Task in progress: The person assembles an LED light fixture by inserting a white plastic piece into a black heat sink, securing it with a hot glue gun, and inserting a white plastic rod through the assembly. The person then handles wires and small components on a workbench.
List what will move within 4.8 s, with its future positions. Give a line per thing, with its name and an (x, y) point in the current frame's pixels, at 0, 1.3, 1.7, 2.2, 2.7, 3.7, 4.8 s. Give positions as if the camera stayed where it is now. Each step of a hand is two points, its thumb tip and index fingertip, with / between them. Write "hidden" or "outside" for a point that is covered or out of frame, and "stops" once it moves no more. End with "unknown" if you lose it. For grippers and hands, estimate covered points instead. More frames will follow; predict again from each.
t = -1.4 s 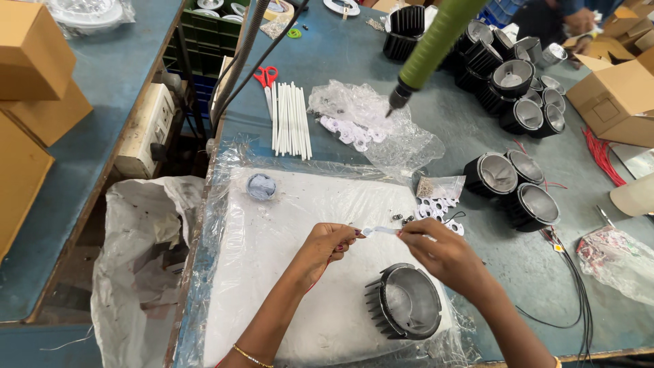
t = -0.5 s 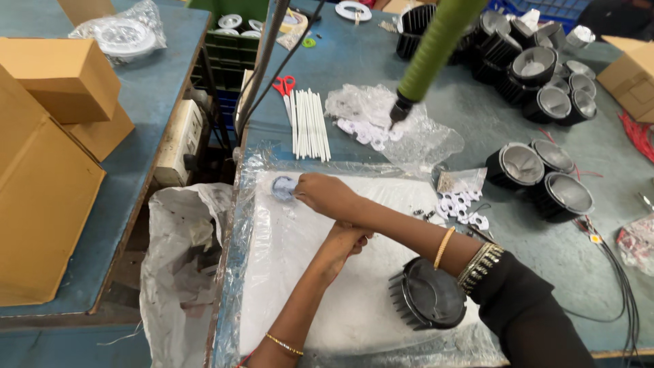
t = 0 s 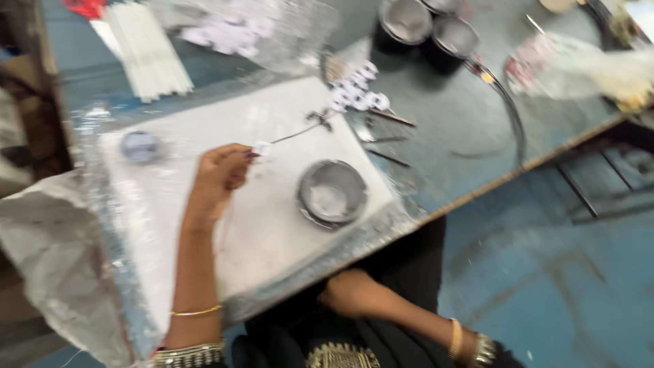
black round heat sink: (332, 193) (332, 193) (332, 193) (332, 193) (332, 193) (324, 235) (332, 234)
LED chip with red and black wires: (262, 148) (324, 215) (319, 207) (316, 191) (326, 195) (324, 232) (324, 235)
white plastic LED holder: (379, 101) (379, 101) (379, 101) (379, 101) (373, 101) (327, 237) (329, 237)
left hand: (244, 158)/(251, 156) (298, 225)/(304, 212) (301, 221)/(303, 210) (307, 200)/(299, 198) (331, 246)/(286, 188) (333, 272)/(294, 210) (318, 251)/(319, 218)
right hand: (327, 302)/(336, 299) (380, 242)/(378, 173) (360, 219)/(321, 210) (351, 201)/(324, 198) (362, 104)/(356, 94) (336, 245)/(313, 231) (312, 244)/(315, 228)

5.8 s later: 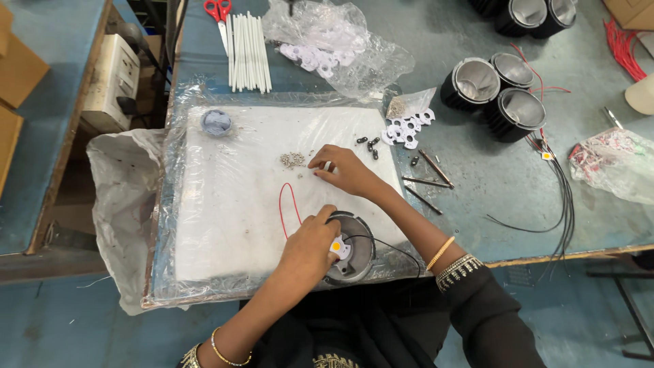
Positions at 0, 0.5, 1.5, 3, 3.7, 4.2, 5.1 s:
green electric screwdriver: outside outside outside outside outside outside (402, 170)
small metal screw: hidden (301, 174) (352, 246) hidden hidden hidden hidden
right hand: (315, 174)/(310, 167) (301, 181)/(299, 174) (357, 250)/(358, 245) (335, 292)/(340, 288) (339, 80)/(359, 14) outside (429, 212)/(384, 194)

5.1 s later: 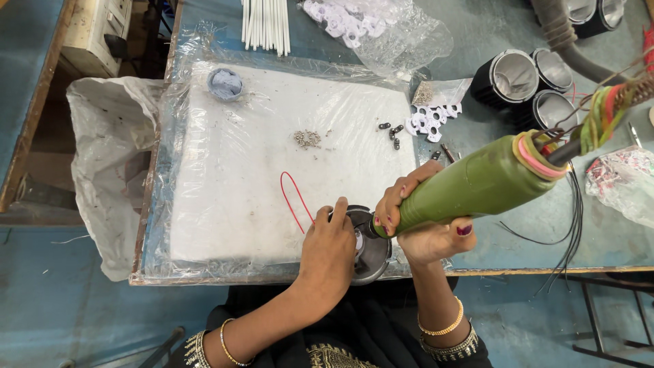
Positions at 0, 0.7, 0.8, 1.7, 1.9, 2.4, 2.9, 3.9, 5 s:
white plastic LED holder: (359, 241) (359, 244) (359, 243) (360, 246) (359, 245) (359, 243) (348, 244) stops
green electric screwdriver: (470, 186) (458, 183) (458, 186) (454, 215) (450, 208) (468, 187) (482, 181) (541, 99) hidden
small metal screw: hidden hidden hidden hidden hidden hidden (300, 132) (337, 221) (321, 225)
left hand: (341, 245)/(344, 225) (342, 251)/(343, 225) (342, 249)/(343, 224) (346, 251)/(344, 229) (347, 249)/(344, 225) (356, 248)/(346, 215) (297, 130)/(293, 125) (336, 225)/(335, 216) (314, 233)/(313, 224)
right hand: (468, 225)/(410, 193) (457, 223)/(402, 194) (458, 225)/(404, 196) (444, 251)/(401, 205) (442, 238)/(400, 200) (467, 217)/(410, 183) (485, 215)/(412, 180) (579, 129)/(450, 137) (361, 246)/(341, 229)

